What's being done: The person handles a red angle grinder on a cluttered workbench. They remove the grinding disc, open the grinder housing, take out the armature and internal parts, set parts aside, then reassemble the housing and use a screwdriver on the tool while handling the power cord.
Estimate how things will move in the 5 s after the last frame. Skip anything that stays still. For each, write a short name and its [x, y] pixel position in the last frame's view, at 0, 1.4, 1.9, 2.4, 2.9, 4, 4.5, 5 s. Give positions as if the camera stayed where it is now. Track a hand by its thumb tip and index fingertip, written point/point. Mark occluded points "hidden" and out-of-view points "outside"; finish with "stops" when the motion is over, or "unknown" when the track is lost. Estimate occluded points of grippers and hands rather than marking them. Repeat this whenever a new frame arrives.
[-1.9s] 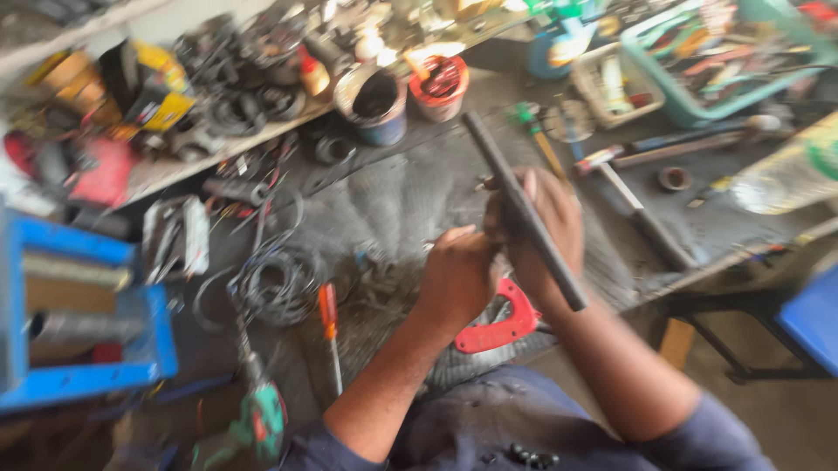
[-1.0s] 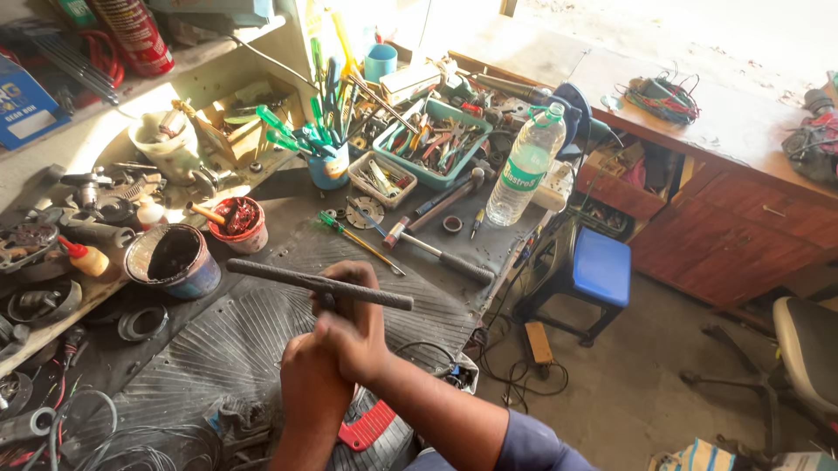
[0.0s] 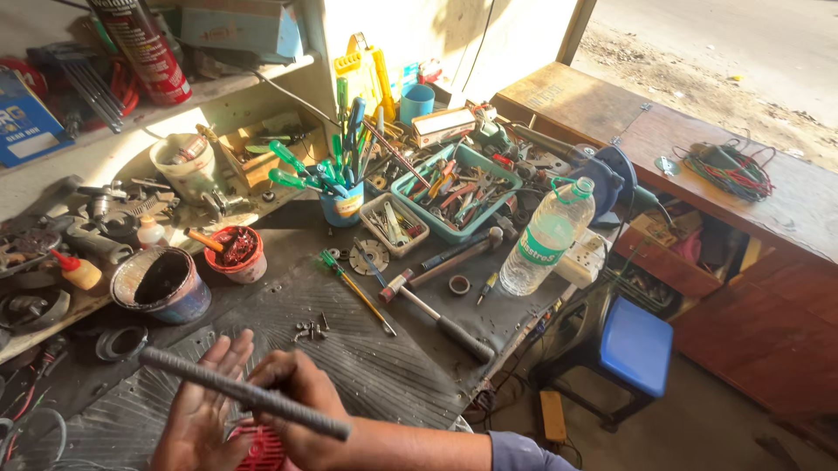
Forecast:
T-handle socket wrench: [245, 392] [278, 445] [291, 411] [304, 379] [324, 307] [290, 406] [300, 422] [287, 441]
red motor housing with handle: [259, 447] [259, 447] [259, 447] [259, 447] [259, 447] [300, 453] [306, 461] [306, 461]
left hand: [237, 416]/[218, 341] [307, 361]/[274, 325] [348, 461]/[299, 395] outside/[228, 447] [312, 358]/[290, 337] [301, 398]/[304, 391] [305, 425]/[300, 413] [305, 397]/[289, 365]
right hand: [254, 410]/[263, 385] [275, 405]/[258, 403] [270, 416]/[273, 392] [285, 371]/[278, 366] [286, 400]/[285, 353] [266, 417]/[274, 371] [268, 391]/[259, 395] [261, 432]/[258, 406]

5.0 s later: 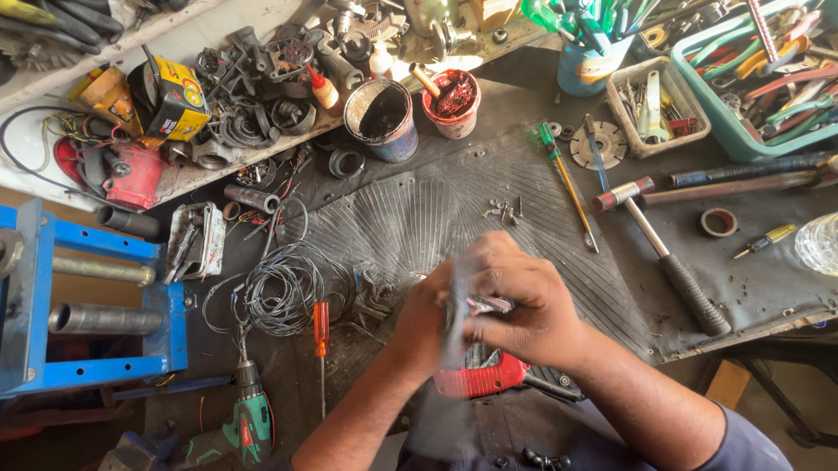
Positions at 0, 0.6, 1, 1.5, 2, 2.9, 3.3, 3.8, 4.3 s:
T-handle socket wrench: [457, 311] [377, 266] [320, 193] [381, 249] [376, 255] stops
red motor housing with handle: [481, 364] [470, 347] [465, 343] [465, 341] [465, 337] [468, 335] [465, 340] [469, 336] [484, 336]
metal gear case with base plate: hidden [493, 312] [453, 285] [462, 291] [424, 278] [431, 276] [420, 288] [416, 292] [425, 294]
orange-handled screwdriver: [321, 348] [321, 348] [321, 348] [321, 348] [321, 348] [321, 348] [321, 348] [301, 347] [266, 313]
left hand: [493, 299]/[485, 257] [444, 282]/[441, 274] [329, 234]/[327, 219] [366, 253]/[361, 240] [492, 358]/[398, 283] [486, 328]/[426, 282] [362, 331]/[349, 322] [304, 385]/[296, 385] [308, 321]/[302, 309]
right hand: [452, 329]/[454, 303] [499, 307]/[477, 285] [490, 317]/[480, 307] [509, 231]/[508, 216] [468, 289]/[443, 273] [479, 298]/[463, 276] [465, 362]/[487, 266] [432, 369]/[486, 299] [432, 339]/[496, 302]

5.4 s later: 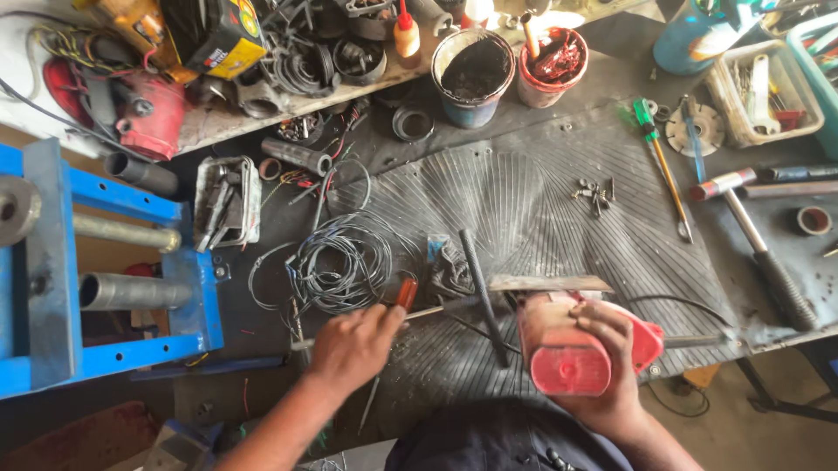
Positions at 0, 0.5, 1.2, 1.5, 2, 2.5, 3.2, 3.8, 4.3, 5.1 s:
T-handle socket wrench: [443, 307] [376, 258] [379, 279] stops
red motor housing with handle: [583, 347] [769, 347] [704, 385] [638, 346] [637, 336] [580, 337] [610, 334] [610, 334] [585, 362] [581, 343]
metal gear case with base plate: [550, 285] [539, 244] stops
black plastic baffle ring: [412, 123] [412, 123] [412, 123] [412, 123] [412, 123] [414, 124] [478, 247] [578, 305] [557, 308] [561, 305]
black power cord: [694, 311] [694, 311] [599, 447] [561, 436] [433, 331] [447, 373] [400, 326] stops
left hand: [396, 324]/[397, 310] [356, 280]/[352, 264] [626, 401]/[592, 312] [593, 364]/[564, 305] [558, 314]/[568, 277] [446, 138]/[440, 126] [488, 272]/[488, 271] [629, 365]/[615, 351] [540, 314]/[526, 299] [553, 306]/[535, 280]
right hand: [538, 370]/[588, 317] [816, 365]/[773, 317] [677, 322]/[639, 301] [593, 341]/[563, 336] [645, 315]/[651, 269] [581, 312]/[586, 266] [620, 288]/[612, 264] [625, 307]/[615, 281] [581, 291]/[565, 275] [571, 289]/[566, 262]

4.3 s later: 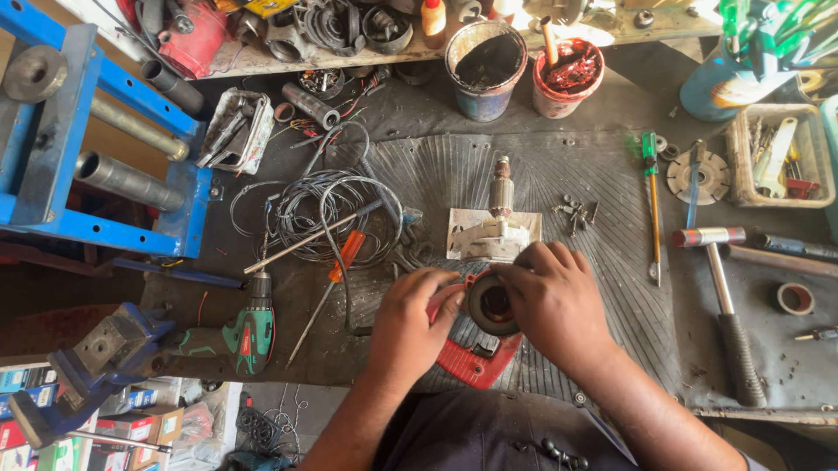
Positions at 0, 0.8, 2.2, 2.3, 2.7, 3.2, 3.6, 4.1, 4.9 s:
red motor housing with handle: [474, 340] [487, 329] [489, 336] [488, 335] [485, 335] [483, 333] [484, 336] [478, 328] [478, 328]
left hand: [461, 294]/[452, 276] [479, 293]/[470, 264] [478, 302]/[463, 300] [478, 298]/[464, 295] [483, 287]/[478, 275] [472, 295]/[463, 258] [479, 298]/[475, 283] [469, 298]/[468, 261] [429, 396]/[418, 397]
right hand: [508, 285]/[497, 266] [505, 284]/[510, 259] [523, 303]/[518, 276] [523, 300]/[517, 273] [528, 303]/[518, 273] [519, 299]/[515, 273] [517, 301]/[513, 279] [529, 284]/[523, 266] [522, 280]/[532, 224]

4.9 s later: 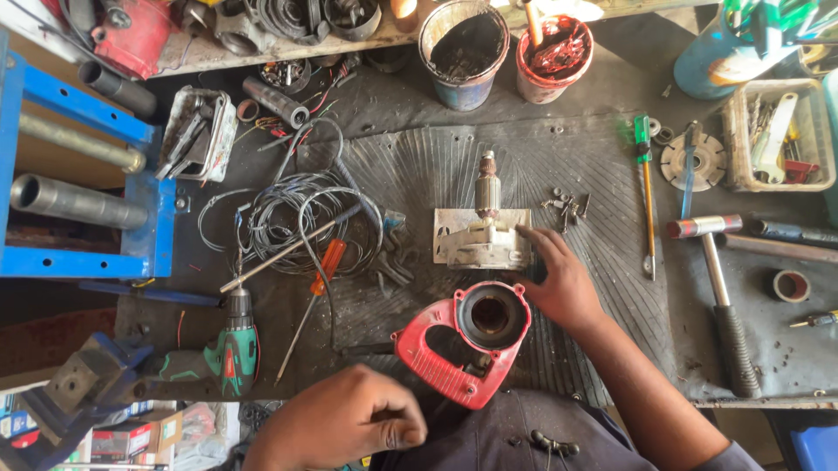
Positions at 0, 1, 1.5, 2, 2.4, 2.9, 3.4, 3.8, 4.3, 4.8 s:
red motor housing with handle: [465, 343] [382, 348] [374, 352] [371, 351] [372, 354] [374, 354] [366, 351] [361, 350] [361, 349] [368, 346]
metal gear case with base plate: [483, 241] [577, 362] [645, 358] [635, 324] [639, 319] stops
armature with fan: [487, 186] [487, 186] [487, 186] [487, 186] [487, 186] [542, 308] [431, 375] [406, 362] [411, 367] [413, 360]
black plastic baffle ring: [491, 315] [417, 352] [412, 356] [412, 354] [414, 354] [417, 354] [415, 353] [407, 347] [406, 343] [411, 336]
black power cord: [325, 285] [300, 232] [291, 229] [292, 226] [291, 224] [288, 225] [280, 223] stops
left hand: [420, 433]/[410, 426] [354, 305]/[370, 301] [349, 309]/[364, 303] [350, 309]/[366, 306] [349, 309]/[366, 306] [352, 312]/[364, 301] stops
right hand: [513, 284]/[521, 225] [604, 317]/[575, 281] [663, 329]/[665, 301] [671, 353]/[700, 304] [506, 353]/[575, 333] [532, 332]/[574, 304] [439, 430]/[466, 359] [387, 400]/[405, 346] [394, 403]/[421, 348] [391, 392]/[412, 344]

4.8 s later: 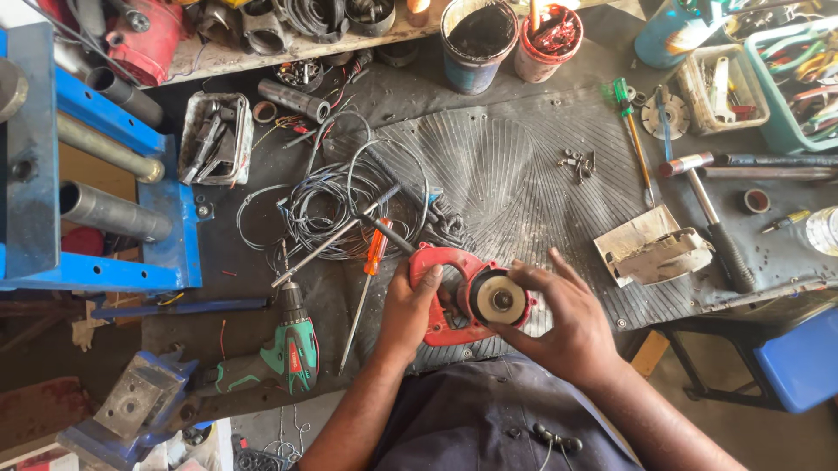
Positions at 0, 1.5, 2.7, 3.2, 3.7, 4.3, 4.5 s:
red motor housing with handle: [458, 294] [460, 297] [465, 297] [470, 294] [485, 276] [472, 264] [459, 279]
armature with fan: [500, 300] [501, 292] [605, 266] [611, 277] [639, 263] [616, 304] [599, 312]
black plastic baffle ring: [482, 288] [475, 296] [496, 301] [500, 297] [515, 278] [501, 266] [489, 282]
black power cord: [351, 194] [358, 192] [356, 192] [359, 189] [371, 171] [391, 140] [373, 158]
left hand: [435, 269]/[437, 261] [442, 292]/[416, 263] [449, 298]/[418, 263] [449, 303]/[419, 259] [458, 289]/[431, 246] [460, 268]/[412, 223] [438, 284]/[399, 238]
right hand: [496, 325]/[517, 270] [523, 319]/[491, 278] [669, 259]/[625, 234] [663, 259]/[613, 248] [683, 266]/[638, 253] [672, 305]/[618, 284] [651, 309]/[594, 289]

